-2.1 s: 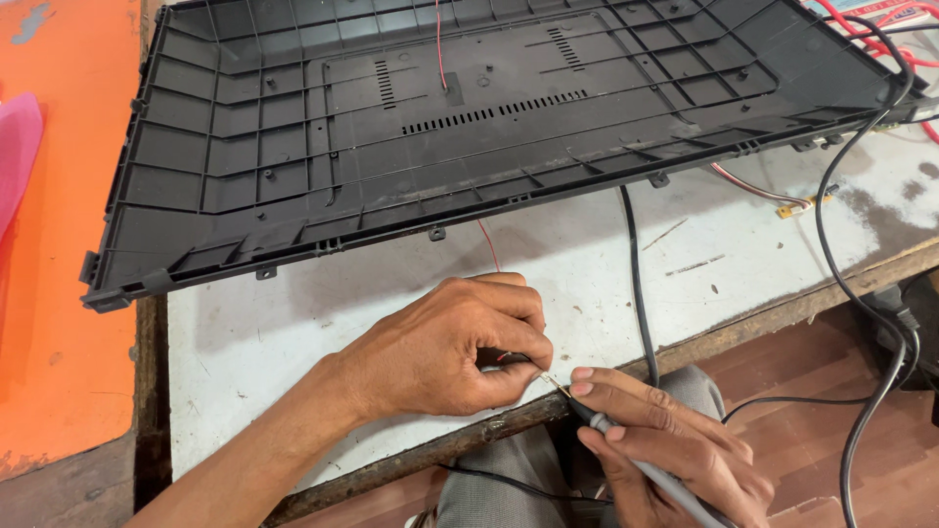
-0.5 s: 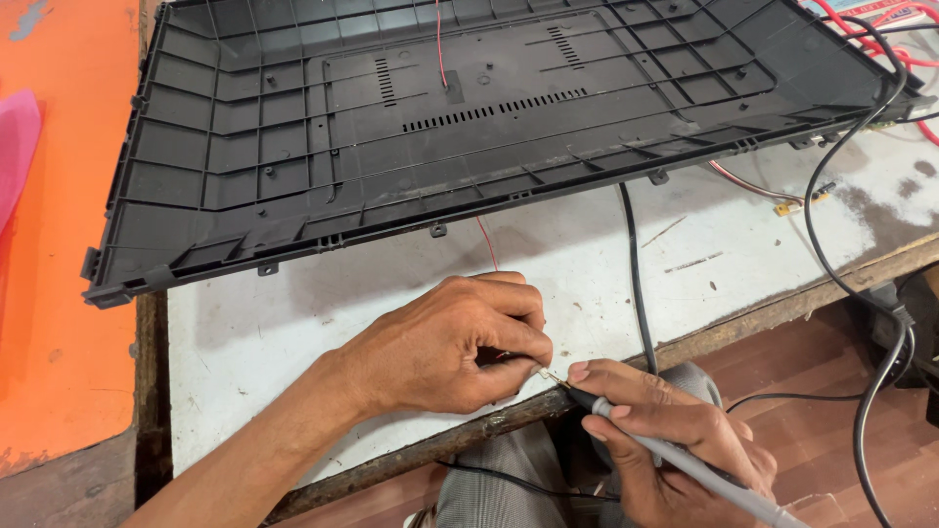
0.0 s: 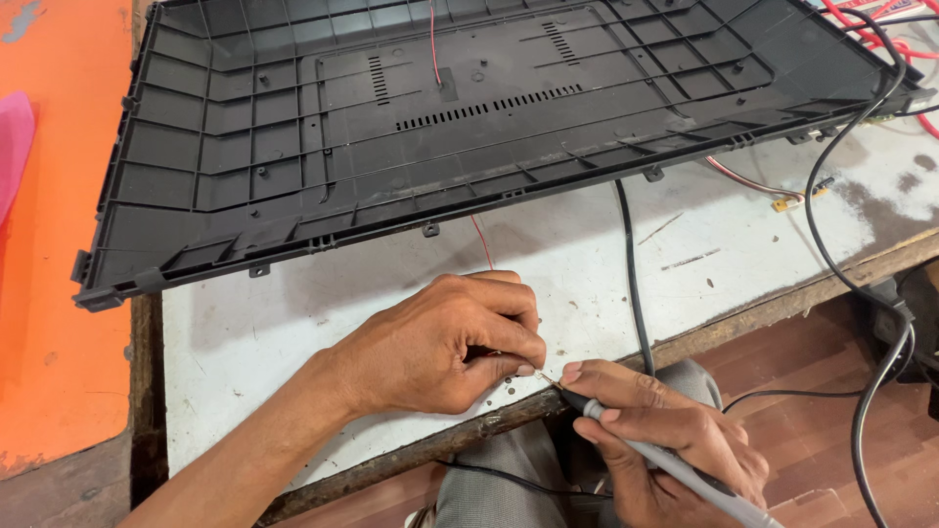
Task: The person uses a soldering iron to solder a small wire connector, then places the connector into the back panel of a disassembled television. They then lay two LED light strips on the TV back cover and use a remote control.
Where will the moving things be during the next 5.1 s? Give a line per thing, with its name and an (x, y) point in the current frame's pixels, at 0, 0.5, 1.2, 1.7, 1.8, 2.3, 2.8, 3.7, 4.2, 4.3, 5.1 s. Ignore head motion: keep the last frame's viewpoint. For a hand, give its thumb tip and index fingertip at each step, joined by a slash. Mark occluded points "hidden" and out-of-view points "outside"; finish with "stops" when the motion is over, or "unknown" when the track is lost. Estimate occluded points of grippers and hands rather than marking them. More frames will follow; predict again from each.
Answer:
grey soldering iron: (666, 462) (698, 455) (618, 484) (704, 451) (705, 439) (642, 474) (647, 468) (568, 495) (564, 499) stops
right hand: (578, 405)/(622, 410) (584, 402)/(618, 410) (571, 434)/(598, 433) (587, 398)/(620, 410) (589, 398)/(618, 407) (580, 410)/(610, 433) (570, 405)/(605, 426) (544, 436)/(562, 445) (540, 438)/(551, 433) (541, 436)/(553, 432) (547, 443)/(553, 428)

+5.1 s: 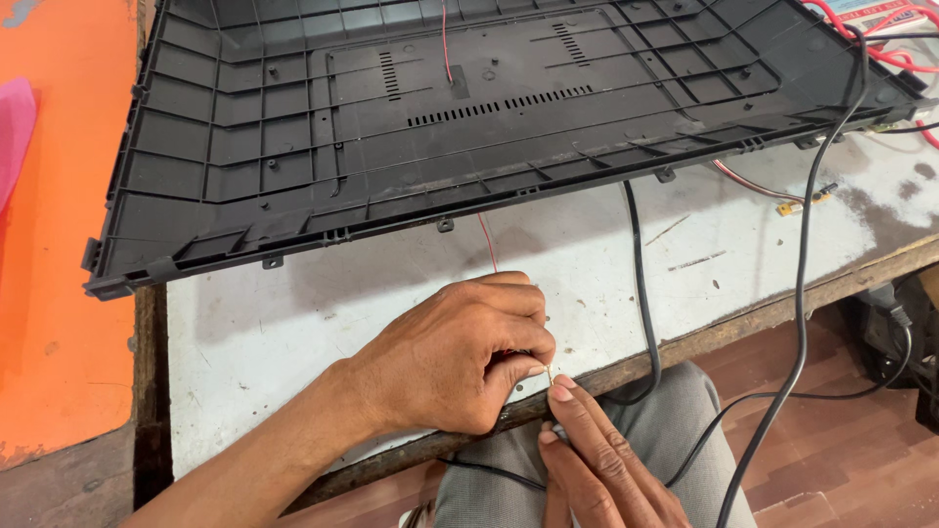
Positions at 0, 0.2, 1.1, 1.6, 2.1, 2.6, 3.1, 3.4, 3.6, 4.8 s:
grey soldering iron: (569, 499) (567, 497) (565, 494) (565, 492) (565, 490) (564, 491) (566, 488) (565, 489) (569, 488) (624, 471)
left hand: (523, 368)/(529, 379) (524, 366)/(530, 379) (524, 366)/(527, 372) (531, 364)/(534, 367) (528, 365)/(531, 365) (529, 368)/(516, 374) (531, 372)/(518, 373) (536, 370)/(520, 373) (527, 370)/(512, 376) (526, 361)/(511, 361)
right hand: (552, 440)/(558, 425) (549, 435)/(555, 433) (545, 430)/(553, 431) (546, 428)/(554, 429) (545, 427)/(553, 428) (545, 424)/(553, 428) (544, 425)/(555, 429) (542, 424)/(554, 428) (544, 432)/(555, 431) (575, 399)/(583, 399)

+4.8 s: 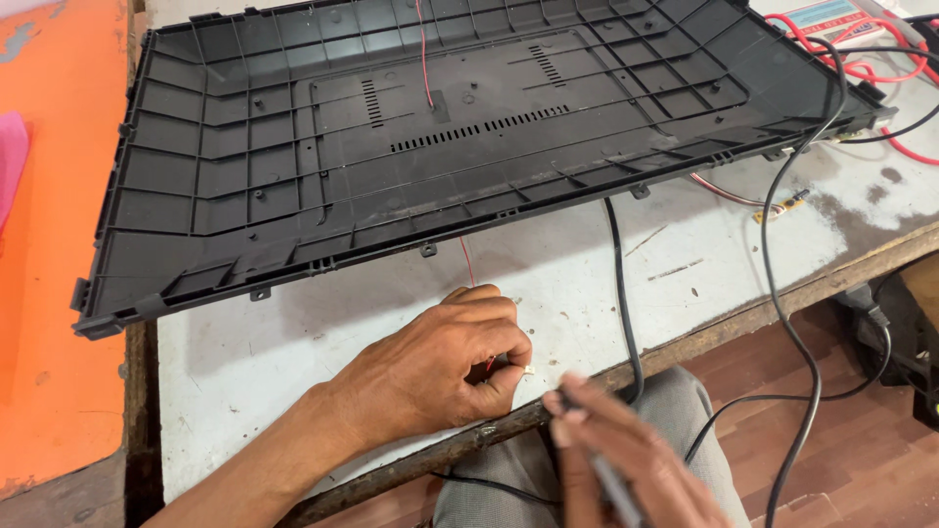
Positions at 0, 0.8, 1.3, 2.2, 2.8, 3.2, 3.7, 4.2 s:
grey soldering iron: (613, 484) (597, 450) (629, 428) (614, 436) (610, 435) (593, 438) (623, 429) (615, 430)
thin red and black wire with white connector: (528, 370) (532, 368) (542, 367) (539, 366) (537, 365) (537, 361) (544, 360) (547, 358)
left hand: (514, 378)/(500, 379) (513, 379)/(510, 376) (516, 382)/(516, 376) (513, 376)/(516, 376) (520, 372)/(514, 375) (522, 374)/(522, 371) (531, 373)/(528, 363) (540, 380)/(541, 358)
right hand: (563, 414)/(570, 413) (546, 369)/(553, 362) (560, 362)/(560, 356) (551, 367)/(555, 358) (553, 368)/(554, 358) (551, 367)/(556, 356) (555, 359)/(561, 350) (556, 356)/(563, 352)

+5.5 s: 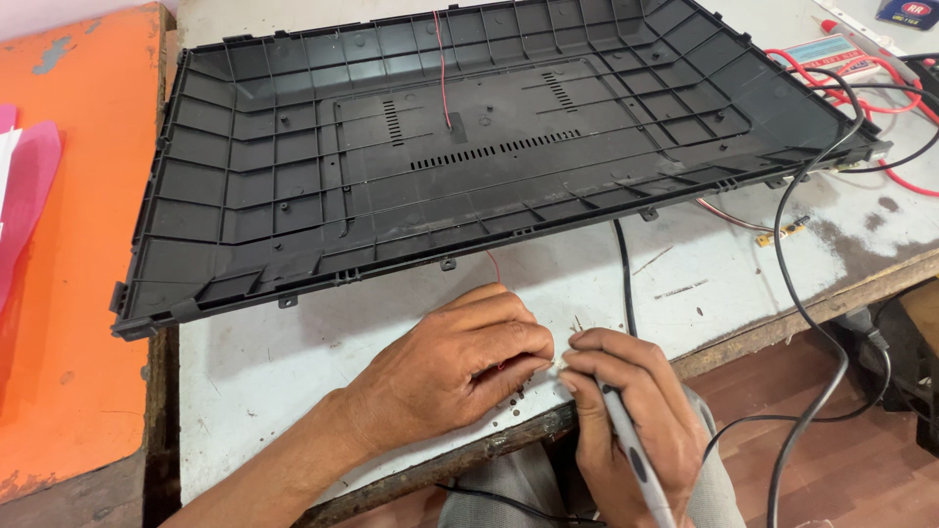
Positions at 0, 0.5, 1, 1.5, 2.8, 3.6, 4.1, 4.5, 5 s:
grey soldering iron: (628, 440) (650, 441) (652, 435) (655, 435) (661, 433) (665, 431) (678, 427) (658, 429) (672, 432)
left hand: (545, 377)/(547, 362) (544, 391)/(553, 313) (537, 358)/(534, 335) (542, 369)/(546, 357) (560, 385)/(544, 380) (557, 384)/(556, 368) (557, 386)/(555, 367) (554, 386)/(549, 372) (554, 374)/(547, 360)

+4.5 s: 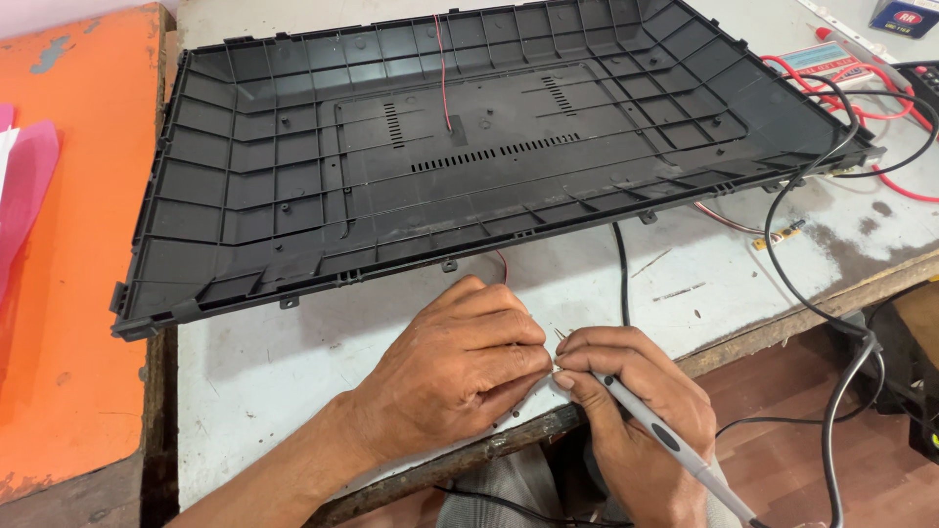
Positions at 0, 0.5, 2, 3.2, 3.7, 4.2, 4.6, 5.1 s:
grey soldering iron: (657, 428) (673, 432) (821, 321) stops
black TV back panel: (481, 154) (481, 154) (484, 140) outside outside outside outside outside
thin red and black wire with white connector: (556, 368) (560, 360) (542, 342) (616, 121) (433, 82) (422, 23) (488, 208) (449, 29)
left hand: (554, 387)/(548, 372) (553, 374)/(547, 360) (455, 283)/(423, 218) outside outside outside outside outside
right hand: (562, 365)/(564, 357) (568, 357)/(572, 349) (619, 409)/(636, 345) (604, 177)/(621, 130) (438, 98)/(447, 67) (426, 39)/outside (472, 221)/(490, 201) (460, 66)/(454, 35)

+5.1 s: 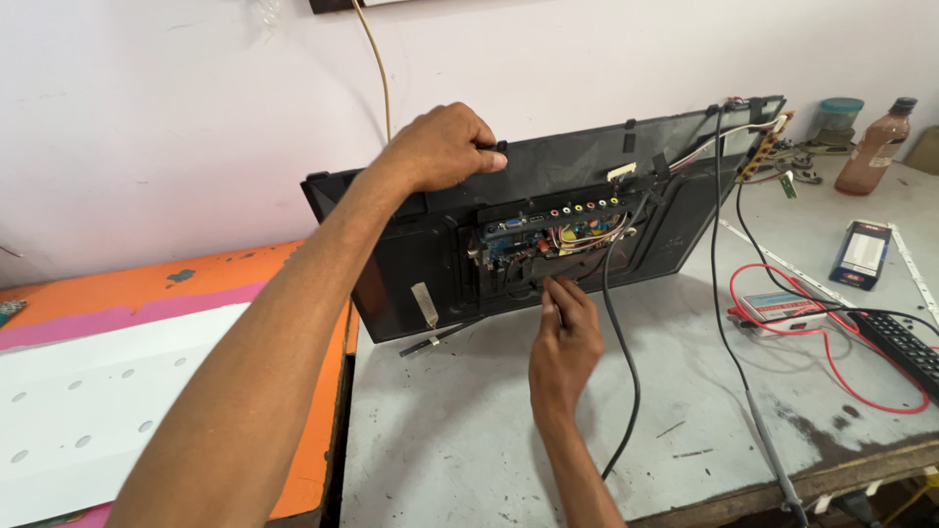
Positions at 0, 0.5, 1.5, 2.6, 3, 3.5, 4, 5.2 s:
thin red and black wire with white connector: (544, 287) (514, 270) (559, 297) (540, 317) (489, 287) (489, 281) (491, 273) (489, 268)
right hand: (547, 301)/(545, 287) (505, 304)/(507, 280) (522, 326)/(560, 296) (553, 321)/(554, 315) (490, 296)/(492, 288) (488, 289)/(491, 283) (489, 283)/(495, 277) (489, 276)/(493, 269)

